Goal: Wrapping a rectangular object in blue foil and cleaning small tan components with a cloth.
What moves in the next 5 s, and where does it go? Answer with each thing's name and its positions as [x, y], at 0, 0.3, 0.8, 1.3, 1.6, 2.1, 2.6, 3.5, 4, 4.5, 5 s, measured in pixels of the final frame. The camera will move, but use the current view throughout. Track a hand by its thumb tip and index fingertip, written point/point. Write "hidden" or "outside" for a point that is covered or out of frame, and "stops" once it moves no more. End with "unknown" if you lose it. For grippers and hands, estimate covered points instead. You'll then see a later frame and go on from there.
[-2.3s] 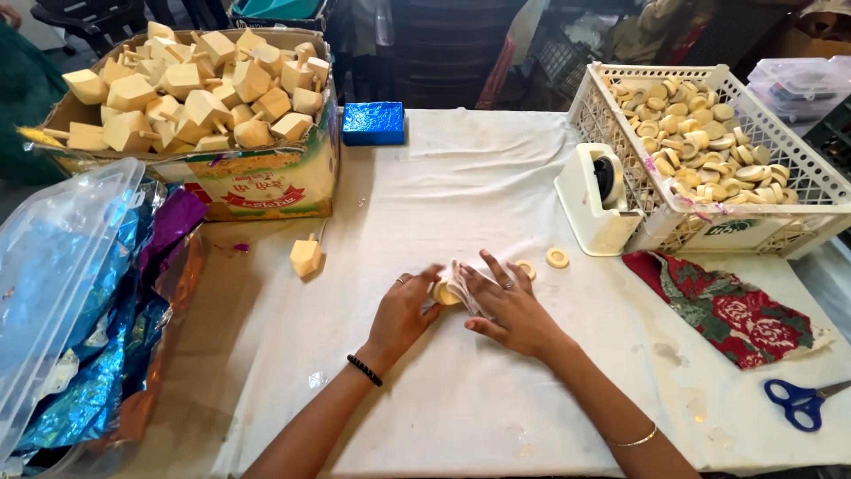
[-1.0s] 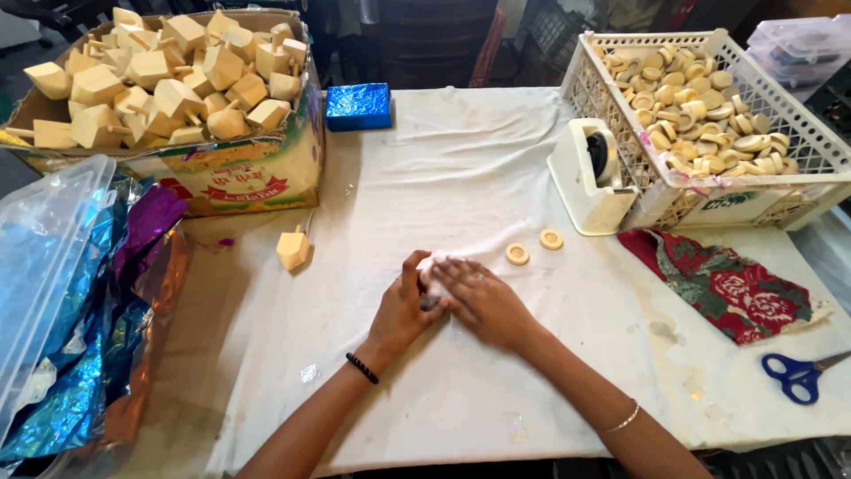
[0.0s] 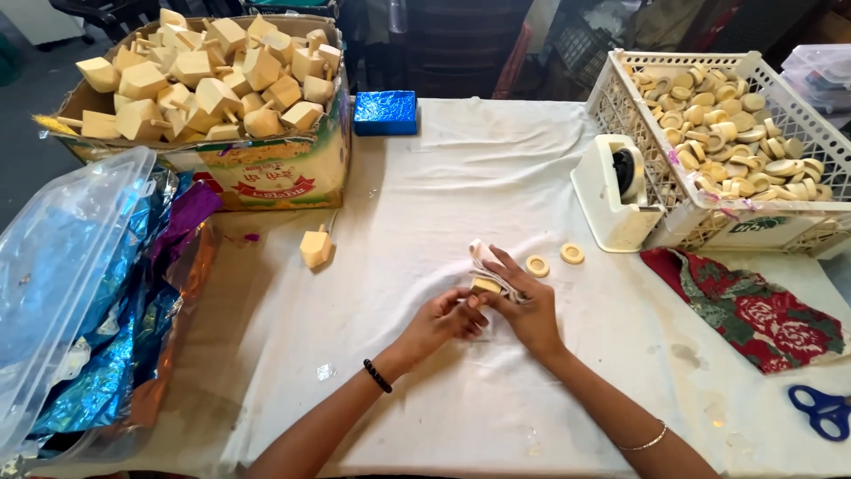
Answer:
tan wooden spinning top: [487, 286] [473, 293] [447, 265] [460, 283] [468, 294] [483, 315] [487, 316] [486, 316] [486, 315] [480, 310] [473, 305]
small white cloth: [487, 263] [470, 264] [517, 258] [469, 271] [477, 318] [488, 303] [484, 298] [469, 307] [485, 297] [475, 306] [475, 285]
left hand: [471, 301]/[482, 301] [470, 302]/[484, 309] [445, 286]/[454, 296] [457, 299]/[456, 315] [474, 329]/[467, 350] [473, 322]/[464, 320] [474, 309]/[467, 315] [463, 313]/[454, 324] [475, 318]/[464, 321] [466, 300]/[468, 304] [460, 300]/[457, 308]
right hand: [479, 299]/[484, 264] [485, 297]/[478, 275] [536, 258]/[523, 242] [492, 293]/[478, 276] [490, 319]/[481, 311] [492, 286]/[483, 290] [493, 280]/[477, 291] [476, 312]/[466, 297] [497, 280]/[480, 299] [485, 292]/[476, 284] [488, 286]/[481, 272]

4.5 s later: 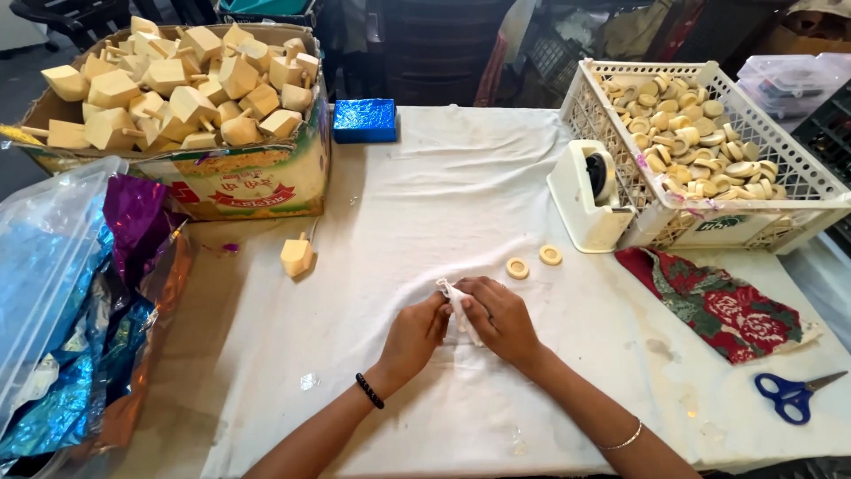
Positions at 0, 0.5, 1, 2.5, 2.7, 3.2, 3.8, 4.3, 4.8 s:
tan wooden spinning top: [463, 312] [457, 307] [466, 317] hidden hidden [477, 326] [471, 318] [466, 312] [471, 318]
small white cloth: [459, 307] [458, 287] [469, 303] [474, 341] [470, 341] [478, 309] [468, 318] [480, 311] [484, 308]
left hand: [450, 302]/[452, 306] [444, 302]/[442, 310] [444, 317]/[446, 318] [461, 336]/[461, 351] [459, 336]/[456, 351] [458, 327]/[461, 323] [454, 324]/[456, 321] [468, 319]/[456, 300] [479, 340]/[468, 297]
right hand: [468, 294]/[459, 286] [471, 287]/[463, 274] [477, 286]/[456, 294] [476, 315]/[457, 317] [475, 331]/[460, 331] [477, 289]/[456, 302] [473, 293]/[463, 302] [483, 275]/[457, 297] [487, 276]/[460, 300]

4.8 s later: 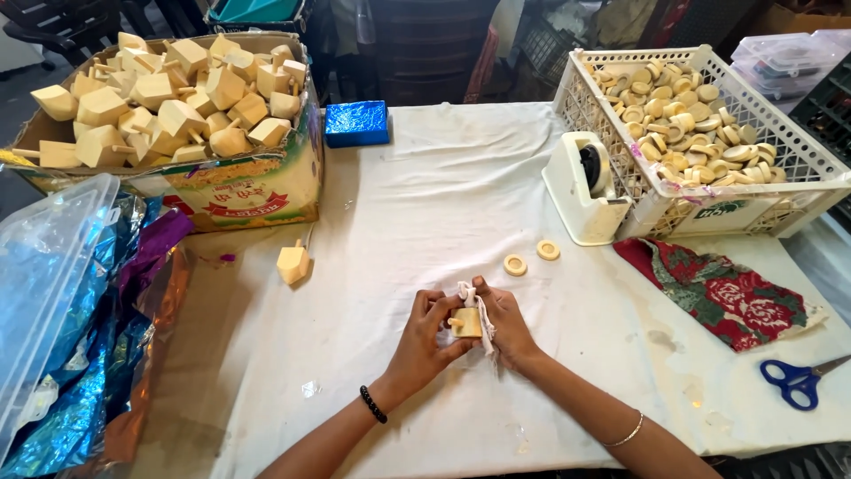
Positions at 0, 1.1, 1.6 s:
tan wooden spinning top: [467, 322] [442, 306] [446, 303]
small white cloth: [480, 311] [459, 291] [471, 328]
left hand: [476, 344]/[463, 301] [438, 294]/[447, 306] [455, 322]/[451, 289]
right hand: [481, 279]/[455, 304] [477, 306]/[453, 294] [474, 312]/[470, 301]

